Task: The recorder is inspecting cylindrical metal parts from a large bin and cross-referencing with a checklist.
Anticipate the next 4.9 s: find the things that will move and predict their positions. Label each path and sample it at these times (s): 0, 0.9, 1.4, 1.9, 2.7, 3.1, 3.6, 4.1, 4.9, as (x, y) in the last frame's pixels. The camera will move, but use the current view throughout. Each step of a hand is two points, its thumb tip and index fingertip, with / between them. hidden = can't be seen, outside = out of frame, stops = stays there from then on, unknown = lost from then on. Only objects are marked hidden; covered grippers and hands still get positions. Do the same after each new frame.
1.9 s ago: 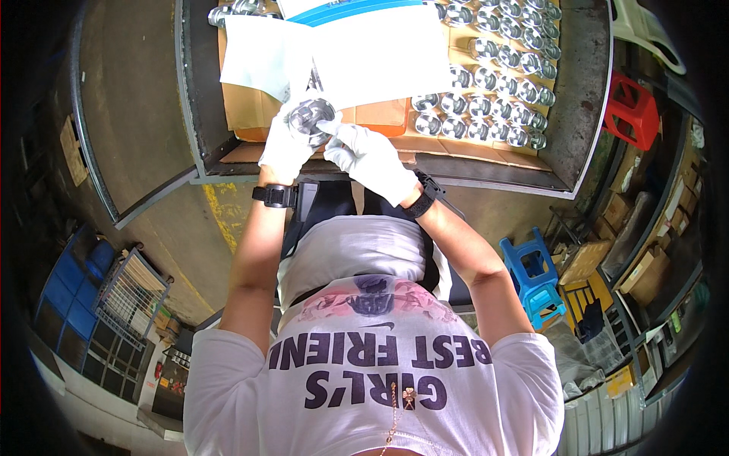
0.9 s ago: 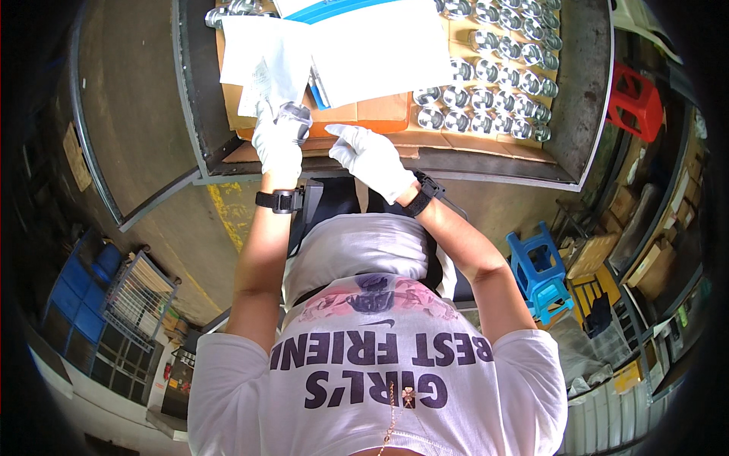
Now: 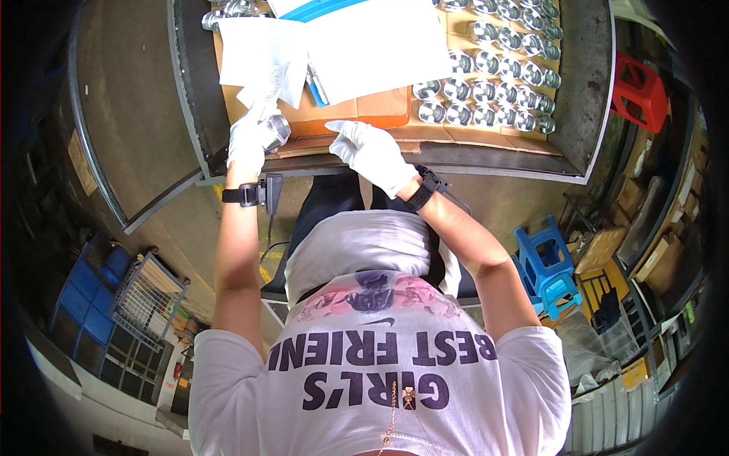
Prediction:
shiny metal piston: (273, 131) (289, 129) (313, 135) (320, 141) (297, 139) (291, 140) (291, 141) (306, 136) (318, 108)
small white printed label sheet: (264, 87) (282, 81) (301, 82) (305, 90) (295, 85) (292, 88) (285, 91) (292, 90) (281, 75)
left hand: (263, 102)/(274, 105) (284, 110)/(289, 103) (299, 107)/(318, 109) (300, 111)/(320, 112) (289, 108)/(307, 109) (281, 106)/(300, 112) (280, 114)/(297, 111) (295, 116)/(309, 110) (316, 103)/(311, 90)
right hand: (335, 146)/(334, 128) (333, 148)/(328, 127) (325, 157)/(321, 139) (331, 160)/(328, 146) (306, 159)/(303, 150) (296, 160)/(294, 149) (294, 161)/(290, 149) (314, 156)/(309, 142) (342, 100)/(335, 102)

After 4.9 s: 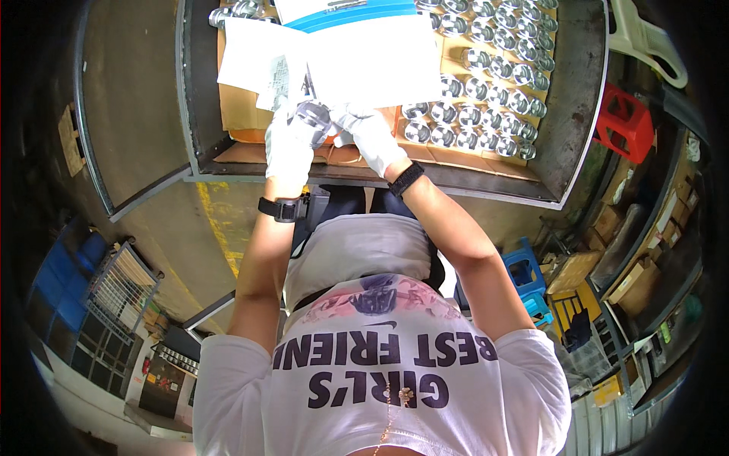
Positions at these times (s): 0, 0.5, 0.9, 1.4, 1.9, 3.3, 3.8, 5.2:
shiny metal piston: (312, 120) (302, 124) (299, 128) (294, 129) (292, 126) (287, 124) (288, 123) (279, 118)
small white printed label sheet: (281, 83) (272, 82) (271, 84) (268, 83) (271, 79) (285, 78) (290, 75) (282, 61)
left hand: (311, 115)/(308, 101) (277, 106)/(296, 98) (277, 109)/(289, 100) (265, 107)/(284, 101) (269, 101)/(283, 96) (273, 96)/(283, 90) (279, 94)/(292, 91) (265, 79)/(279, 78)
right hand: (336, 114)/(328, 115) (326, 113)/(319, 116) (320, 116)/(314, 119) (318, 116)/(310, 119) (315, 118)/(307, 122) (299, 141)/(292, 147) (295, 143)/(286, 148) (286, 141)/(277, 145)

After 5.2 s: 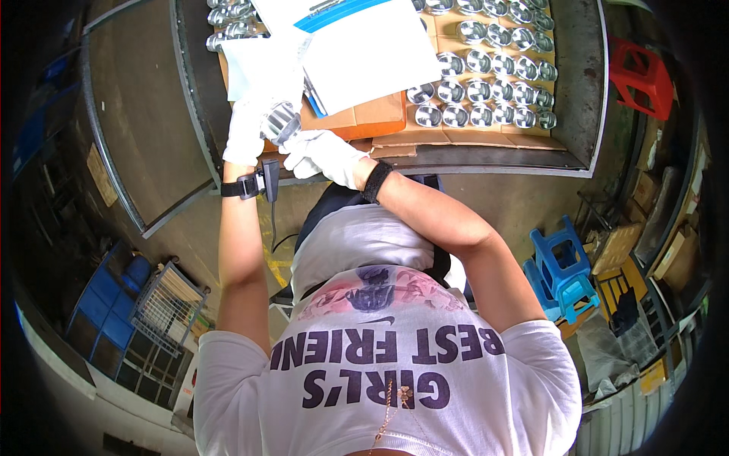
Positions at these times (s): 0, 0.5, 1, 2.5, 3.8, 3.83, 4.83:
shiny metal piston: (280, 123) (278, 118) (256, 124) (262, 129) (379, 117) stops
small white printed label sheet: (273, 71) (254, 57) (209, 81) (210, 101) (249, 99) (249, 99) (284, 107)
left hand: (261, 90)/(276, 87) (247, 90)/(258, 78) (234, 108)/(236, 94) (232, 116)/(244, 103) (263, 122)/(269, 108) (263, 123)/(269, 110) (304, 137)/(299, 123)
right hand: (290, 144)/(283, 149) (295, 132)/(286, 138) (287, 126)/(281, 131) (287, 123)/(284, 131) (389, 122)/(398, 126) (388, 122)/(397, 126) (456, 74)/(460, 83)

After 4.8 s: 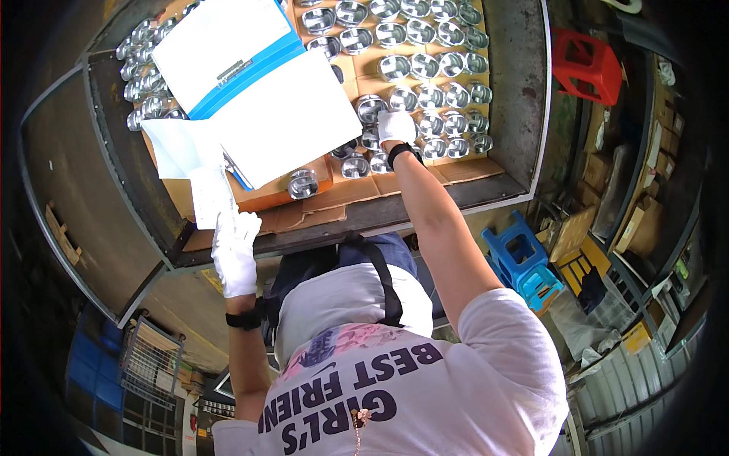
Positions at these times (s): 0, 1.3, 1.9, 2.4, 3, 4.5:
shiny metal piston: (371, 109) (247, 225) (220, 239) (208, 242) (202, 234) (214, 217)
small white printed label sheet: (211, 196) (204, 166) (176, 168) (158, 170) (154, 161) (175, 152)
left hand: (236, 225)/(229, 208) (259, 204)/(247, 180) (193, 198)/(209, 177) (173, 199)/(188, 170) (171, 194)/(184, 169) (184, 179)/(199, 158)
right hand: (382, 111)/(387, 118) (268, 206)/(279, 198) (252, 227)/(235, 208) (246, 233)/(225, 219) (243, 226)/(216, 214) (226, 228)/(230, 217)

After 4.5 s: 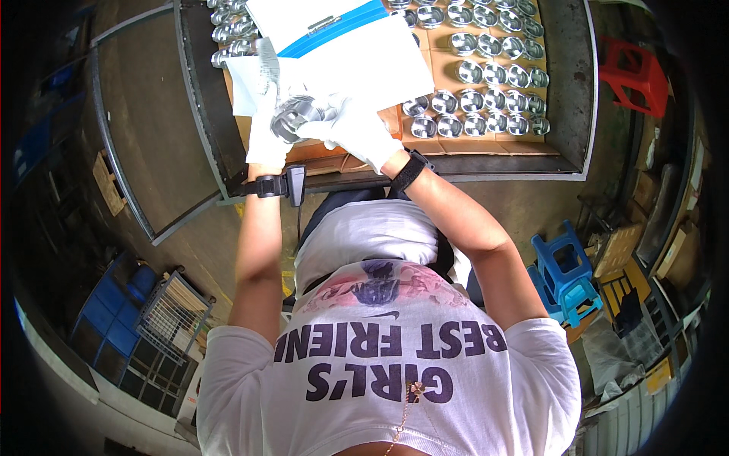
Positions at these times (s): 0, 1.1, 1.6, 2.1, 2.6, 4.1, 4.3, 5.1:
shiny metal piston: (296, 117) (303, 126) (307, 131) (310, 135) (315, 141) (309, 139) stops
small white printed label sheet: (267, 68) (321, 83) (329, 96) (339, 104) (337, 104) (340, 98) stops
left hand: (271, 89)/(286, 81) (304, 93)/(310, 95) (309, 103)/(316, 107) (319, 108)/(326, 113) (321, 108)/(328, 114) (313, 109)/(323, 115) (312, 108)/(322, 114) (313, 104)/(321, 109)
right hand: (304, 131)/(309, 126) (324, 121)/(322, 137) (337, 122)/(339, 131) (328, 136)/(336, 147) (329, 134)/(341, 150) (335, 128)/(320, 168) (335, 128)/(318, 169) (335, 126)/(319, 160)

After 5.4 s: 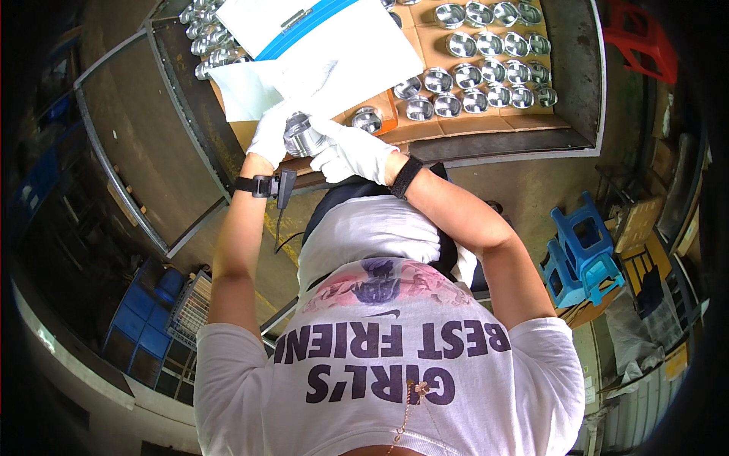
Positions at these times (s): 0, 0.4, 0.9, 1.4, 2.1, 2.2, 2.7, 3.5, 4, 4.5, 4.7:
shiny metal piston: (303, 136) (297, 140) (290, 146) (284, 158) (281, 148) (283, 145) (287, 137) (279, 141) (287, 136) (290, 141) (295, 142)
small white printed label sheet: (310, 82) (288, 86) (270, 97) (266, 108) (272, 97) (277, 93) (269, 88) (270, 88) (280, 84) (280, 91) (278, 96)
left hand: (293, 101)/(305, 101) (283, 110)/(293, 109) (269, 118)/(282, 114) (265, 131)/(279, 125) (259, 122)/(274, 115) (258, 122)/(272, 113) (264, 116)/(271, 111) (266, 111)/(277, 106) (274, 104)/(288, 103) (278, 112)/(290, 110) (278, 116)/(290, 113)
right hand: (319, 120)/(313, 149) (306, 127)/(301, 151) (307, 128)/(313, 142) (349, 106)/(343, 90) (348, 97)/(343, 89) (348, 95)/(343, 86) (329, 110)/(332, 97) (288, 136)/(292, 144) (297, 130)/(301, 138) (300, 135)/(303, 144) (310, 130)/(314, 127)

